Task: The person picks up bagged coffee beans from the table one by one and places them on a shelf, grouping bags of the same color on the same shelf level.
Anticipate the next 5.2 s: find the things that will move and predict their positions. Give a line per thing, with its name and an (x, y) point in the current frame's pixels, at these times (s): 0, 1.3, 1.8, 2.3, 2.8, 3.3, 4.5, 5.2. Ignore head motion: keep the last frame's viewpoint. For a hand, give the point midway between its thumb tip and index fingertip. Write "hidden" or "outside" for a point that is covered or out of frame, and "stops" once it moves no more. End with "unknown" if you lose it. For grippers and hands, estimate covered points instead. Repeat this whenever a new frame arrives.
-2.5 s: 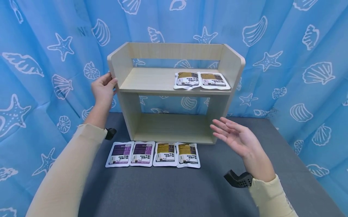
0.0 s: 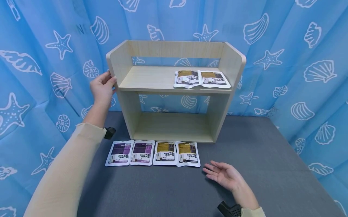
yellow and white coffee bag: (188, 154) (188, 153) (187, 153) (188, 153) (190, 153) (190, 153) (190, 149) (189, 145)
right hand: (216, 163) (203, 161) (201, 160) (201, 160) (204, 161) (205, 160) (206, 155) (207, 152)

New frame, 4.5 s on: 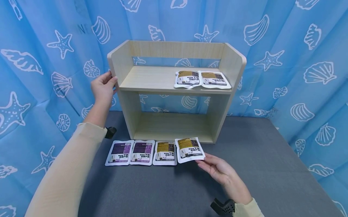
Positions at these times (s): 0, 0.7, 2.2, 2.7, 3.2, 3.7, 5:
yellow and white coffee bag: (190, 149) (189, 145) (187, 134) (186, 128) (184, 123) (183, 116) (173, 97)
right hand: (206, 155) (207, 152) (208, 139) (208, 134) (206, 129) (205, 122) (194, 102)

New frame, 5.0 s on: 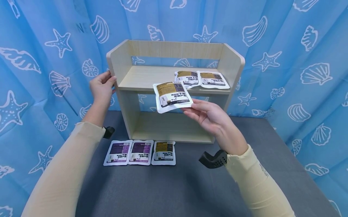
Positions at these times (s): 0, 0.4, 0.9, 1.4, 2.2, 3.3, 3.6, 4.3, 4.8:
yellow and white coffee bag: (172, 96) (169, 87) (168, 81) (163, 78) stops
right hand: (193, 102) (188, 93) (184, 84) (178, 81) (178, 82) (179, 76) (184, 79) (196, 93) (199, 106)

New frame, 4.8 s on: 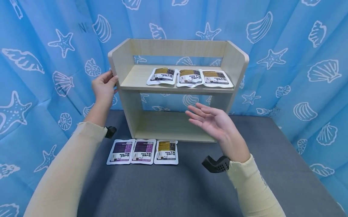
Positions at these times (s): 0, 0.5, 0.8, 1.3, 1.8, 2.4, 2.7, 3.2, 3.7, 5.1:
yellow and white coffee bag: (166, 152) (166, 152) (166, 152) (166, 152) (166, 152) (166, 152) (166, 152) (166, 152) (166, 151) (167, 144)
right hand: (202, 106) (203, 117) (203, 124) (201, 134) (197, 143) (194, 154) (193, 158) (188, 162) (180, 159) (182, 149)

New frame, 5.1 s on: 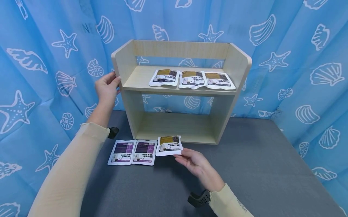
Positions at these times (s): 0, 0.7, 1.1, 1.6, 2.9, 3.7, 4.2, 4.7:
yellow and white coffee bag: (169, 145) (169, 138) (169, 134) (169, 129) (171, 114) (169, 99) (167, 88) (162, 82)
right hand: (184, 151) (186, 144) (186, 140) (188, 135) (192, 121) (191, 105) (189, 95) (182, 87)

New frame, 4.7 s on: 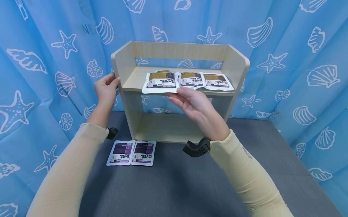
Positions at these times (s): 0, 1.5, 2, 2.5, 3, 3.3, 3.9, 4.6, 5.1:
yellow and white coffee bag: (161, 83) (142, 77) (139, 76) stops
left hand: (121, 73) (120, 73) (121, 74) (121, 74) (121, 75) (121, 75) (119, 85) (112, 113) (110, 122)
right hand: (181, 88) (159, 77) (156, 77) (158, 75) (157, 74) (159, 73) (185, 79) (232, 96) (243, 101)

